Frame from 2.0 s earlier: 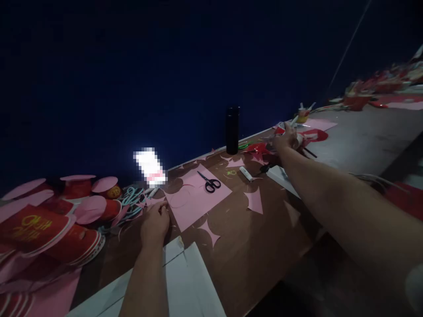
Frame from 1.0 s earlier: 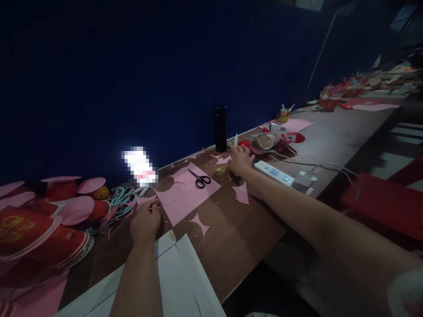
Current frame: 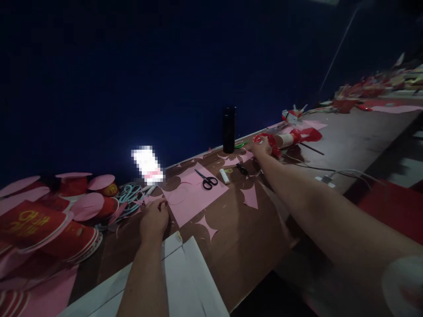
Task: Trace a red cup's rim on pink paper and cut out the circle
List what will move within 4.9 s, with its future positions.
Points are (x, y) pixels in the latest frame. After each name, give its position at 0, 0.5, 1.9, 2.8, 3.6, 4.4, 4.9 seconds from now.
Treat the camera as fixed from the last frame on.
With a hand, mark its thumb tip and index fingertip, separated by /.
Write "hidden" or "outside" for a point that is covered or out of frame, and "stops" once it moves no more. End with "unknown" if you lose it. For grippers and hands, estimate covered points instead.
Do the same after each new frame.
white pen: (239, 148) (242, 147) (184, 188) (200, 174) (186, 186) (182, 189) (183, 189)
coiled light blue cable: (130, 199) (130, 199) (130, 199) (130, 199) (140, 197) (149, 198) (156, 196)
left hand: (162, 204)/(166, 201) (162, 203)/(167, 200) (168, 204)/(164, 199) (155, 208)/(156, 199) (159, 193)/(145, 187) (168, 201)/(161, 195) (166, 197)/(163, 191)
right hand: (254, 142)/(258, 141) (235, 156)/(237, 143) (184, 204)/(175, 183) (198, 188)/(193, 167) (187, 197)/(178, 184) (184, 199)/(172, 188) (184, 198)/(174, 188)

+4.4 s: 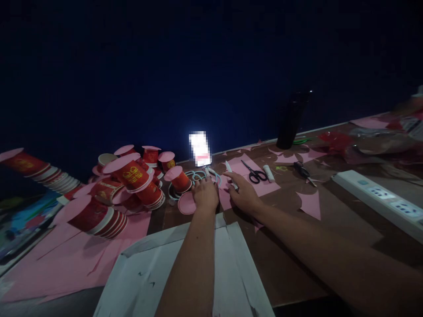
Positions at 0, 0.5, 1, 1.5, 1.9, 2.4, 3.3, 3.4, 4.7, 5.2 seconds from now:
white pen: (231, 176) (232, 176) (234, 178) (233, 181) (233, 180) (249, 164) (255, 167) (255, 166) (334, 127) (253, 169)
red paper cup with pink disc on top: (179, 179) (179, 179) (185, 182) (185, 180) (184, 177) (179, 173) (168, 174) stops
coiled light blue cable: (202, 177) (208, 177) (208, 180) (208, 180) (208, 180) (208, 180) (190, 180) (187, 180) (196, 175) (196, 175)
pink paper sheet with cutouts: (247, 179) (247, 179) (247, 179) (247, 179) (247, 179) (247, 179) (247, 179) (247, 179) (250, 188) (252, 192)
left hand: (215, 184)/(209, 178) (216, 180)/(212, 174) (191, 188)/(176, 189) (195, 182)/(167, 182) (192, 180)/(170, 179) (187, 186)/(184, 182) unknown
right hand: (232, 186)/(223, 173) (232, 185)/(224, 173) (234, 186)/(224, 177) (234, 188)/(223, 178) (234, 188)/(223, 177) (245, 177)/(242, 158) (251, 168)/(247, 157) (251, 167)/(247, 157) (357, 119)/(339, 116) (248, 168)/(245, 163)

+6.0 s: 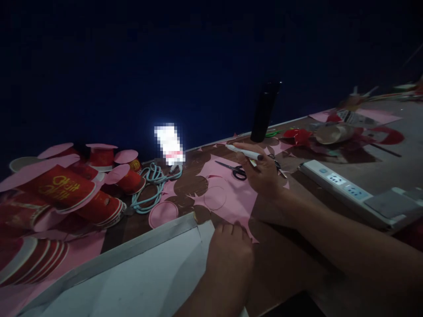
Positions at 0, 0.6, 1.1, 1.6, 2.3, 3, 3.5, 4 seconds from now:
white pen: (245, 152) (229, 169) stops
left hand: (247, 242)/(245, 238) (239, 231)/(237, 229) (234, 230)/(234, 227) (192, 196)/(192, 194) (150, 202)/(146, 203) (147, 182)/(114, 188) (146, 177)/(120, 180) unknown
right hand: (240, 155)/(235, 146) (224, 173)/(220, 167) (224, 175)/(221, 172) (224, 172)/(220, 168) (223, 176)/(218, 171) (223, 177)/(219, 173) (224, 174)/(219, 171) (225, 173)/(220, 169)

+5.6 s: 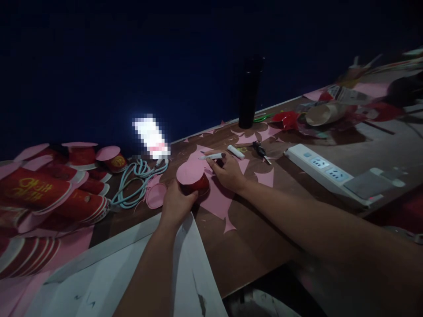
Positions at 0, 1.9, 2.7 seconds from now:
right hand: (209, 158)/(206, 155) (204, 165)/(201, 161) (202, 168)/(198, 164)

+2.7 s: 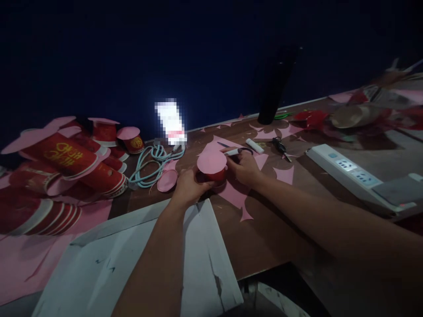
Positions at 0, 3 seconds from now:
right hand: (224, 156)/(219, 152) (216, 157)/(214, 158)

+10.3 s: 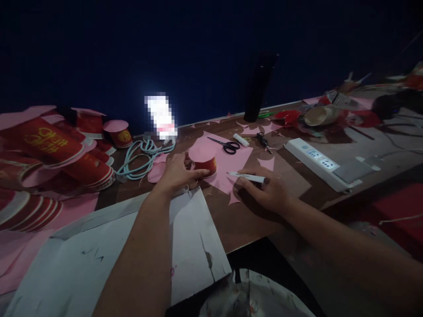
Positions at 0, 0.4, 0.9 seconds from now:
white pen: (249, 177) (241, 181) (237, 182)
left hand: (208, 171)/(200, 158) (196, 167)/(195, 165) (186, 170)/(187, 169)
right hand: (243, 179)/(238, 174) (236, 184)/(232, 178) (232, 185)/(227, 178)

